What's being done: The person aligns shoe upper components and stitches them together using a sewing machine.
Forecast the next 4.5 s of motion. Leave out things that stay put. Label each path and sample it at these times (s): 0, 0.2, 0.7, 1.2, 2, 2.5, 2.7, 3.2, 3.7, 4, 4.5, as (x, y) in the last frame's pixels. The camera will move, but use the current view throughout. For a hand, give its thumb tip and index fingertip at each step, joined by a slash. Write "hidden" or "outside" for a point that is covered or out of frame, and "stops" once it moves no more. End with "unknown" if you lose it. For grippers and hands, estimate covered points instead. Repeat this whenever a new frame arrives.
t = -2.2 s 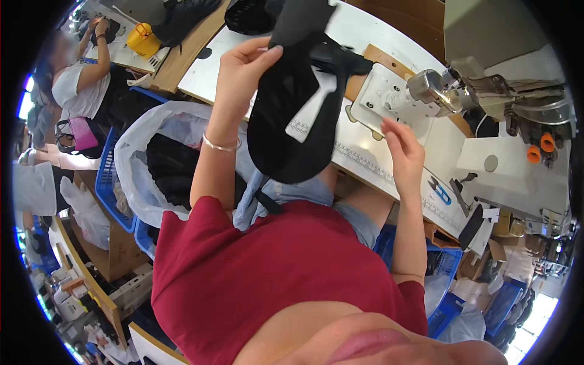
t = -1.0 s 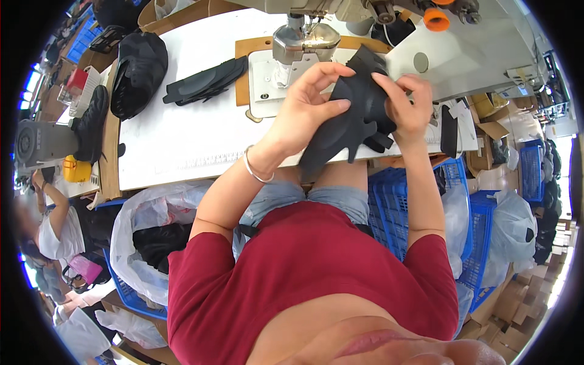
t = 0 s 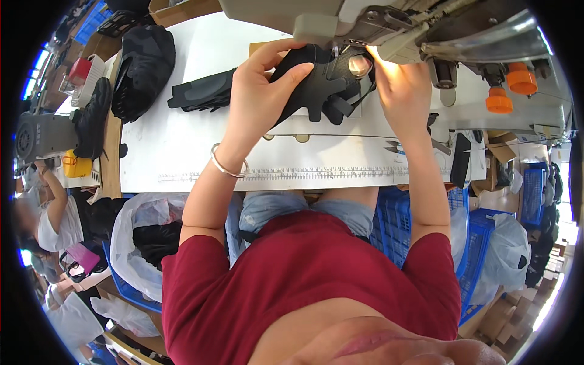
black shoe upper: (319, 84) (326, 81) (331, 82) (330, 83) (334, 77) stops
left hand: (310, 71)/(305, 49) (309, 71)/(301, 55) (306, 101)/(318, 77) (303, 98)/(320, 82) (320, 93)/(331, 81) (318, 96)/(336, 80) (319, 97)/(335, 80) (318, 98)/(336, 80) (314, 95)/(332, 80) (319, 94)/(331, 79) (320, 91)/(333, 77)
right hand: (380, 72)/(369, 51) (355, 96)/(360, 66) (338, 95)/(348, 69) (337, 96)/(342, 69) (549, 159)/(552, 153) (561, 140)/(556, 137) (560, 142)/(555, 139) (559, 142)/(551, 139) (566, 138)/(557, 134) unknown

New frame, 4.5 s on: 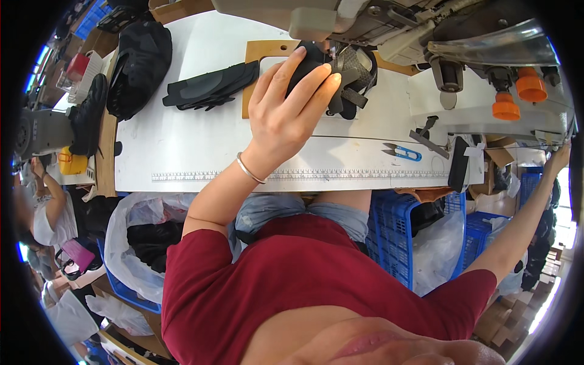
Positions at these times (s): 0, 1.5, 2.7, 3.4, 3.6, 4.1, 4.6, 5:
black shoe upper: (335, 75) (334, 79) (336, 85) (334, 88) (334, 88) (326, 79) (346, 87) (346, 87)
left hand: (318, 92)/(331, 77) (328, 91)/(319, 62) (334, 50)/(331, 41) (334, 61)/(337, 57) (328, 63)/(331, 57) (295, 112)/(298, 108) (345, 131)/(361, 121) (320, 70)/(320, 59)
right hand: (563, 141)/(563, 135) (558, 143)/(562, 143) (350, 86)/(363, 73) (355, 87)/(364, 72) (355, 87)/(364, 72) (354, 89)/(362, 74) (351, 115)/(355, 111) (400, 132)/(400, 126)

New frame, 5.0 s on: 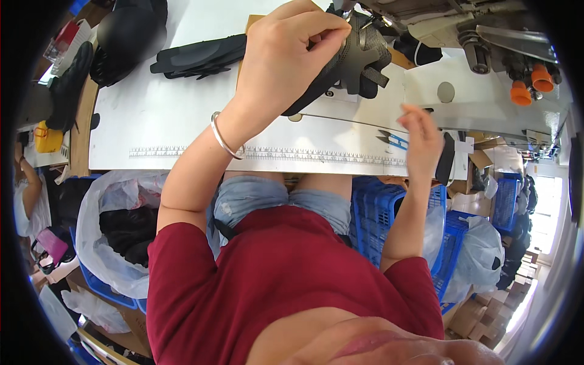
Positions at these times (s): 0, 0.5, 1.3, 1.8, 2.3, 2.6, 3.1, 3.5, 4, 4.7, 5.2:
left hand: (338, 44)/(341, 32) (349, 26)/(352, 20) (350, 23)/(353, 18) (359, 24)/(362, 20) (359, 23)/(365, 14) (355, 27)/(363, 13) (363, 80)/(390, 69) (362, 55)/(374, 45) (344, 36)/(349, 28) (349, 37)/(352, 31) (353, 32)/(363, 18)
right hand: (399, 120)/(399, 115) (387, 145)/(394, 136) (385, 142)/(394, 132) (393, 121)/(401, 110) (373, 31)/(384, 25) (376, 37)/(383, 34) (395, 80)/(403, 60) (383, 64)/(387, 49) (381, 35)/(381, 27) (378, 33)/(379, 26) (376, 31)/(378, 21)

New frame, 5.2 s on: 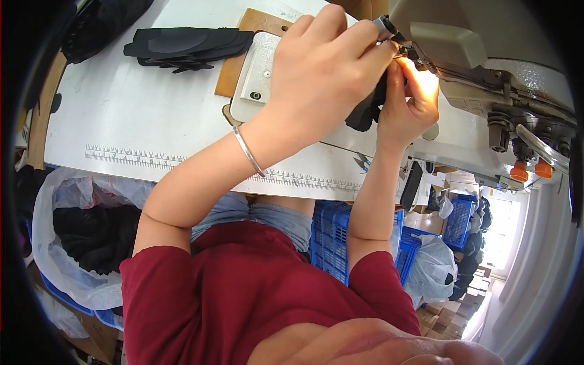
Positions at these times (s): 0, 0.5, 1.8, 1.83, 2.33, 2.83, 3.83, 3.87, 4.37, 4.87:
black shoe upper: (367, 102) (367, 102) (367, 102) (367, 102) (352, 86) (354, 84) (358, 85) (359, 86) (365, 87) (372, 86)
left hand: (367, 59)/(385, 48) (365, 65)/(381, 39) (350, 52)/(357, 54) (344, 48)/(350, 52) (337, 15)/(339, 16) (329, 24)/(337, 8) (321, 61)/(347, 51) (323, 67)/(348, 54) (323, 96)/(348, 72) (334, 79)/(354, 67)
right hand: (386, 61)/(392, 52) (384, 63)/(390, 53) (397, 90)/(408, 77) (400, 95)/(410, 82) (362, 94)/(383, 68) (366, 59)/(382, 55) (363, 97)/(384, 74) (363, 97)/(383, 73) (381, 112)/(398, 86) (515, 188)/(513, 185)

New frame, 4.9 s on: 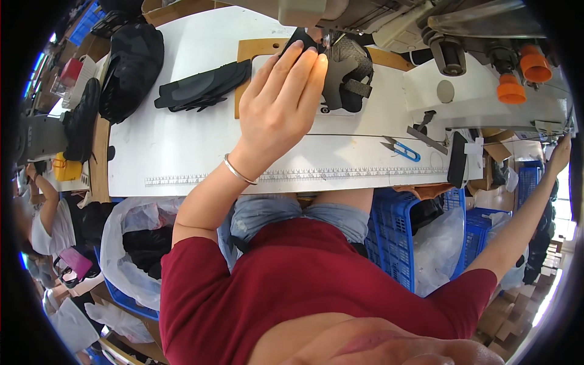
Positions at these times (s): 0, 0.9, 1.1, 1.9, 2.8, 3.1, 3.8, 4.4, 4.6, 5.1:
left hand: (307, 77)/(317, 61) (307, 78)/(315, 61) (307, 79)/(314, 61) (304, 88)/(314, 63) (309, 78)/(312, 59) (311, 92)/(327, 74) (311, 58)/(309, 43) stops
right hand: (565, 138)/(563, 135) (562, 138)/(557, 131) (562, 139)/(557, 133) (546, 147)/(547, 142) (339, 90)/(349, 60) (341, 91)/(352, 63) (337, 93)/(327, 64) (323, 69)/(334, 61) (319, 71)/(328, 64) (327, 78)/(334, 60)

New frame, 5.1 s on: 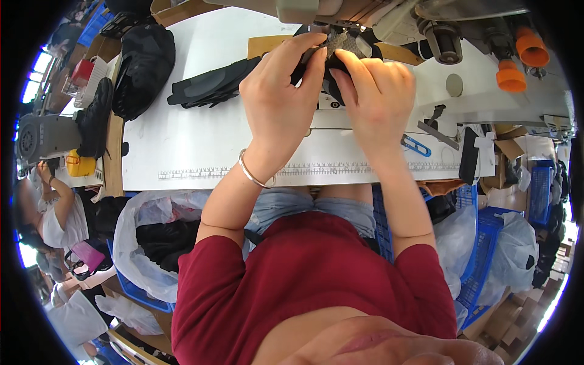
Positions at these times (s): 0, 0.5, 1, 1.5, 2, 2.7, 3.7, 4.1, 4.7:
left hand: (318, 53)/(317, 37) (323, 59)/(322, 43) (325, 85)/(337, 71) (330, 83)/(341, 69) (334, 81)/(340, 71) (339, 93)/(343, 75) (342, 94)/(346, 72) (343, 90)/(346, 73) (339, 86)/(346, 65)
right hand: (335, 72)/(342, 54) (346, 79)/(340, 57) (364, 75)/(364, 53) (357, 75)/(365, 55) (359, 74)/(369, 52) (361, 70)/(357, 52) (366, 63)/(357, 51) (363, 62)/(355, 49) (361, 63)/(354, 49)

